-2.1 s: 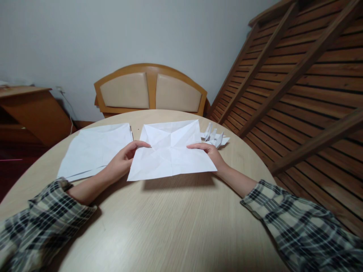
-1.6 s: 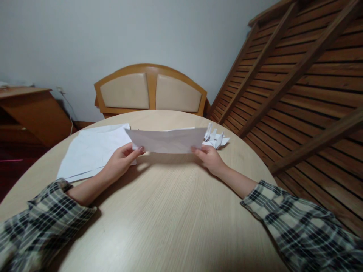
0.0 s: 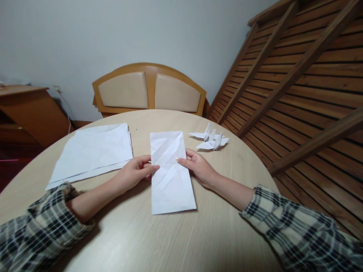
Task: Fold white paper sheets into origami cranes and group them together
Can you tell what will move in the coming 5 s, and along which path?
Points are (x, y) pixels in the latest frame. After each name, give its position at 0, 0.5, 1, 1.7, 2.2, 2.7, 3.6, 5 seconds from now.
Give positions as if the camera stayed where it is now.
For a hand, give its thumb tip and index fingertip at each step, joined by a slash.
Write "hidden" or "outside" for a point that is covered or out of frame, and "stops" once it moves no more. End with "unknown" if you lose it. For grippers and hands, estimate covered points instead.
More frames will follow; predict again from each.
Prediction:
creased white paper sheet: (171, 171) (169, 167) (168, 174) (166, 169) (167, 164) (157, 150) (148, 145) (155, 141)
left hand: (160, 166)/(162, 166) (155, 162)/(158, 162) (153, 157)/(152, 156) (149, 149)/(156, 161) (157, 163)/(158, 164) (149, 152)/(144, 156) (156, 162)/(159, 161) (150, 161)/(158, 143)
right hand: (176, 160)/(173, 154) (178, 161)/(174, 158) (181, 162)/(178, 162) (177, 160)/(178, 167) (181, 156)/(180, 141) (178, 169)/(174, 146) (181, 162)/(175, 164) (179, 155)/(174, 153)

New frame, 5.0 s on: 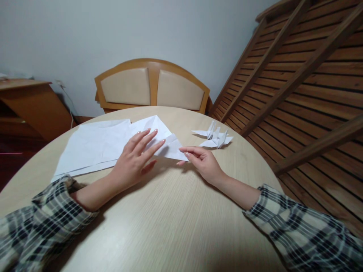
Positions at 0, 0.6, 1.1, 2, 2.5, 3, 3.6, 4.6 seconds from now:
creased white paper sheet: (161, 138) (154, 148) (162, 154) (161, 145) (160, 149) (168, 164) (170, 167) (168, 173)
left hand: (155, 159)/(163, 141) (146, 145)/(147, 143) (154, 154)/(159, 148) (156, 152)/(166, 152) (160, 158)/(164, 156) (163, 168)/(165, 175) (163, 170)/(170, 169) (163, 169)/(168, 169)
right hand: (184, 154)/(179, 151) (186, 161)/(186, 139) (184, 165)/(173, 159) (182, 156)/(187, 160) (178, 161)/(185, 156) (182, 154)/(174, 161) (178, 156)/(174, 165) (178, 162)/(170, 168)

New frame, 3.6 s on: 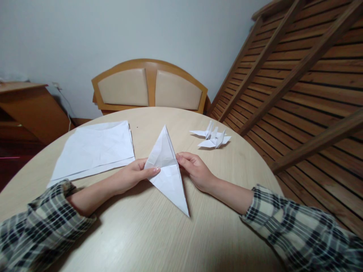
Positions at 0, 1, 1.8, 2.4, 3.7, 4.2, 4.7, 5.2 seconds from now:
creased white paper sheet: (167, 168) (165, 174) (161, 173) (169, 167) (163, 169) stops
left hand: (160, 171)/(167, 170) (160, 170)/(166, 169) (160, 163)/(162, 163) (158, 158)/(157, 158) (160, 143)/(160, 150) unknown
right hand: (175, 157)/(172, 165) (174, 162)/(167, 168) (169, 167)/(163, 166) (166, 167)/(163, 160) (169, 164)/(162, 149) (173, 163)/(162, 150) (175, 161)/(164, 149) (176, 160)/(165, 156)

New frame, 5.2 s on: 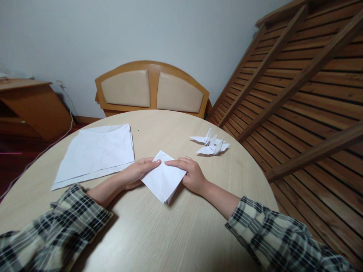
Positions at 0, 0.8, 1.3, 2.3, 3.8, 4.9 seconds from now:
creased white paper sheet: (163, 177) (156, 181) (155, 182) (159, 167) (168, 169) (171, 175)
left hand: (164, 162)/(164, 169) (155, 153)/(150, 164) (156, 155)/(153, 164) (156, 154)/(154, 147) (161, 176)/(167, 166) (168, 175)/(171, 170)
right hand: (174, 169)/(164, 165) (174, 176)/(160, 174) (168, 174)/(166, 183) (176, 164)/(174, 174) (179, 169)/(174, 168) (177, 168)/(180, 170)

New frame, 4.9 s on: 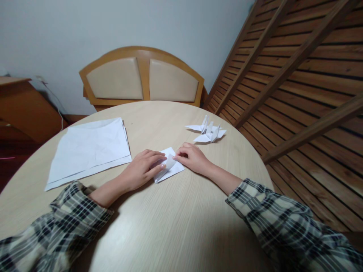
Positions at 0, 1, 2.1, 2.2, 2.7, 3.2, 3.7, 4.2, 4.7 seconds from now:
left hand: (164, 165)/(167, 160) (169, 173)/(170, 160) (159, 175)/(165, 168) (160, 175)/(165, 168) (160, 172)/(165, 171) (158, 172)/(165, 168) (160, 174)/(166, 168) (165, 168)/(163, 169) (159, 162)/(158, 159)
right hand: (174, 157)/(177, 159) (178, 157)/(172, 158) (175, 158)/(171, 159) (175, 158)/(171, 159) (175, 158)/(171, 159) (175, 158)/(171, 159) (176, 157)/(171, 159) (176, 157)/(171, 159) (174, 167)/(167, 161)

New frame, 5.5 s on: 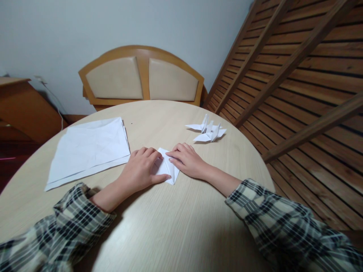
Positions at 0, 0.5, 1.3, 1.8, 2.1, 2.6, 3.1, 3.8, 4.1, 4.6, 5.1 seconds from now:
creased white paper sheet: (167, 166) (166, 167) (165, 167) (165, 168) (166, 168) (164, 168) (164, 168) (163, 167) (163, 167) (163, 164) (162, 160)
left hand: (169, 177)/(160, 160) (164, 162)/(160, 162) (160, 165)/(159, 163) (157, 168)/(159, 164) (155, 169)/(159, 164) (147, 169)/(158, 164) (148, 169)/(158, 163) (150, 164)/(159, 159) (149, 163)/(159, 159) (152, 158)/(157, 155) (148, 142)/(156, 150)
right hand: (170, 160)/(165, 155) (169, 160)/(166, 156) (168, 159)/(167, 155) (168, 160)/(166, 157) (168, 160)/(167, 157) (167, 156)/(170, 157) (170, 150)/(174, 164) (173, 173)/(166, 157) (178, 162)/(167, 159) (174, 155)/(173, 160) (173, 152)/(174, 158)

